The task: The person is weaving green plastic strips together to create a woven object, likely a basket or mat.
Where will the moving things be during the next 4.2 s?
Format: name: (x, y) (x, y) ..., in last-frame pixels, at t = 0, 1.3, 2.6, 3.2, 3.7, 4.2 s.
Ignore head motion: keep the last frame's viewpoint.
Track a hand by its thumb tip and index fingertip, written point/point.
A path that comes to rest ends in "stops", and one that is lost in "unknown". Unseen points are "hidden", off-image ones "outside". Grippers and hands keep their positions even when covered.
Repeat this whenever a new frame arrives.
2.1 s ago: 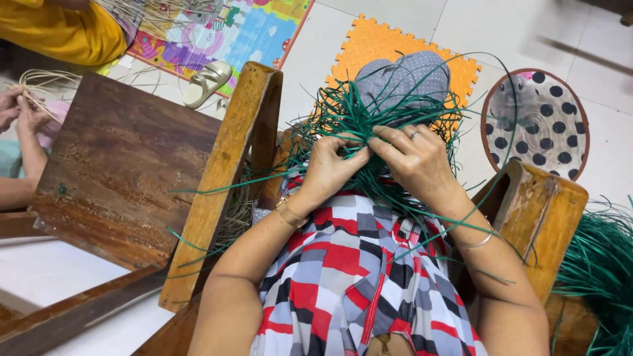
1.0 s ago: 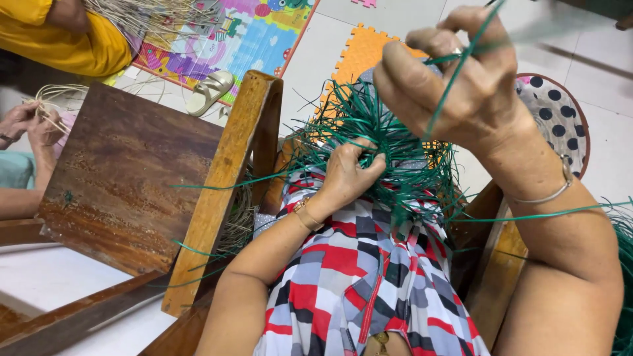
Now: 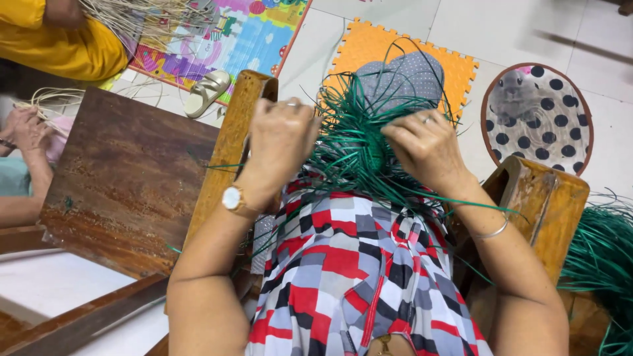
green woven piece with loose plastic strips: (368, 151) (351, 149) (354, 156) stops
left hand: (316, 121)/(309, 124) (337, 152)/(337, 157) (346, 151)/(346, 150) (347, 146)/(345, 142) (347, 148)/(342, 144) (349, 148)/(349, 142)
right hand: (386, 134)/(382, 131) (349, 160)/(345, 157) (348, 143)/(343, 144) (358, 123)/(350, 117) (357, 139)/(341, 135) (347, 140)/(339, 143)

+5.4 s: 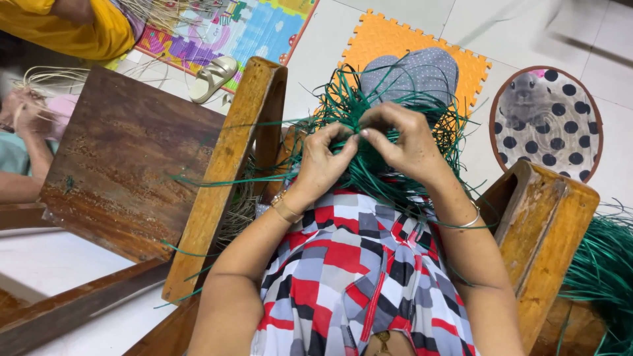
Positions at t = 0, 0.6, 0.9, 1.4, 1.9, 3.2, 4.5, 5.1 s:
green woven piece with loose plastic strips: (364, 148) (351, 141) (343, 140) (337, 144) (335, 124) (375, 109) (372, 174) (379, 181)
left hand: (359, 139)/(357, 137) (330, 122)/(331, 125) (326, 121)/(322, 135) (328, 145)/(321, 141) (320, 113)/(314, 109) (347, 154)/(340, 86) (393, 116)/(400, 111) (417, 115)/(445, 122)
right hand: (362, 130)/(360, 127) (378, 182)/(373, 183) (430, 139)/(419, 133) (335, 136)/(336, 74) (336, 174)/(366, 97) (442, 127)/(427, 101) (446, 146)/(441, 154) (461, 138)/(454, 149)

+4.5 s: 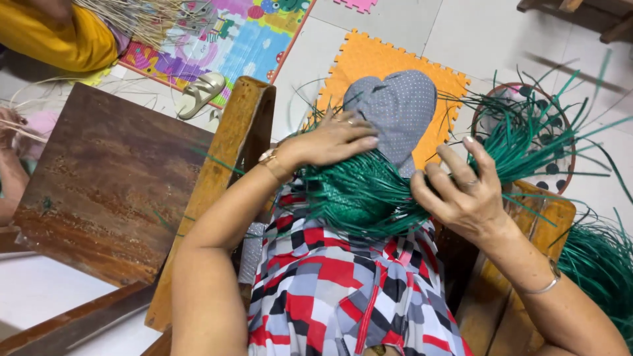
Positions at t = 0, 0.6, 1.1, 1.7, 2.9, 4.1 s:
green woven piece with loose plastic strips: (356, 194) (363, 201) (416, 194) (368, 151) (344, 159) (365, 151)
left hand: (374, 138)/(382, 132) (396, 139)/(424, 144) (348, 274)/(385, 225) (314, 154)/(323, 87) (313, 142)/(317, 157) (326, 154)/(330, 157)
right hand: (425, 168)/(420, 176) (439, 160)/(433, 169) (492, 164)/(470, 151) (438, 210)/(436, 154) (418, 200)/(408, 159) (453, 112)/(442, 112)

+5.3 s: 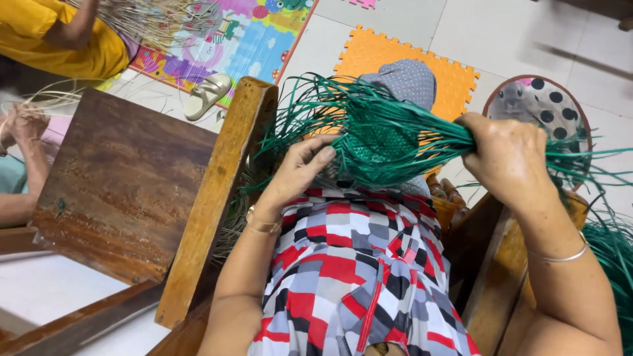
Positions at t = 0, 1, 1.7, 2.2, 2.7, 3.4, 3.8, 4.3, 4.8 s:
green woven piece with loose plastic strips: (378, 140) (342, 148) (341, 151) (346, 146) (343, 147) (333, 158) (343, 134) (398, 106) outside
left hand: (332, 150)/(342, 140) (320, 113)/(329, 118) (318, 106)/(329, 104) (299, 134)/(297, 141) (304, 150)/(308, 164) (323, 172)/(314, 169) (333, 168)/(315, 164) (315, 202)/(346, 201) unknown
right hand: (480, 150)/(461, 133) (375, 223)/(381, 206) (384, 218)/(393, 214) (394, 206)/(398, 204) (391, 211)/(395, 175) (386, 221)/(386, 170) (434, 172)/(424, 168) (536, 73)/(514, 86) (603, 84)/(585, 71)

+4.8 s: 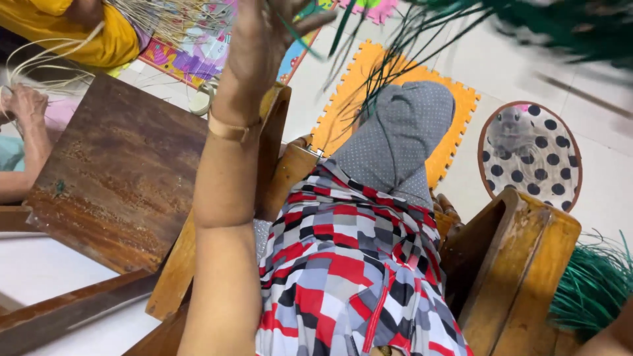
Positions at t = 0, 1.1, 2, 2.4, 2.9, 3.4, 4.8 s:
green woven piece with loose plastic strips: (554, 20) (380, 143) (384, 170) (382, 171) (375, 172) (370, 174) (368, 176)
right hand: (599, 113)/(582, 100) (498, 175)/(464, 158) (372, 194)/(370, 182) (368, 192)/(366, 186) (366, 195)/(361, 192) (365, 198)/(358, 195) (365, 203)/(357, 201)

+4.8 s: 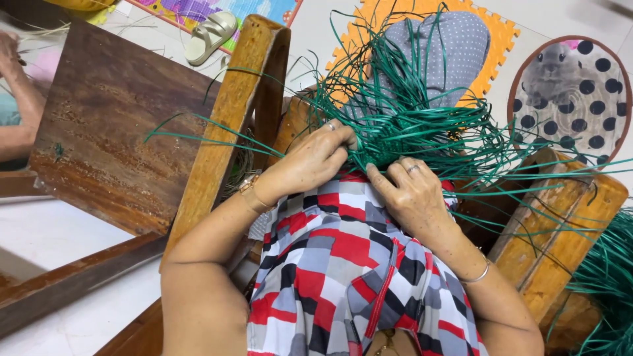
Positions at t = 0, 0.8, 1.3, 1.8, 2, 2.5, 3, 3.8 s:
left hand: (345, 150)/(352, 150) (190, 72)/(181, 64) (350, 157)/(345, 156) (346, 148)/(344, 148) (320, 130)/(322, 127) (105, 53)/(107, 45) (332, 147)/(329, 146) (364, 158)/(359, 160)
right hand: (379, 173)/(370, 171) (384, 165)/(372, 165) (380, 174)/(372, 171) (379, 171)/(372, 168) (379, 170)/(373, 167) (380, 166)/(371, 165) (375, 174)/(369, 168) (374, 190)/(380, 174)

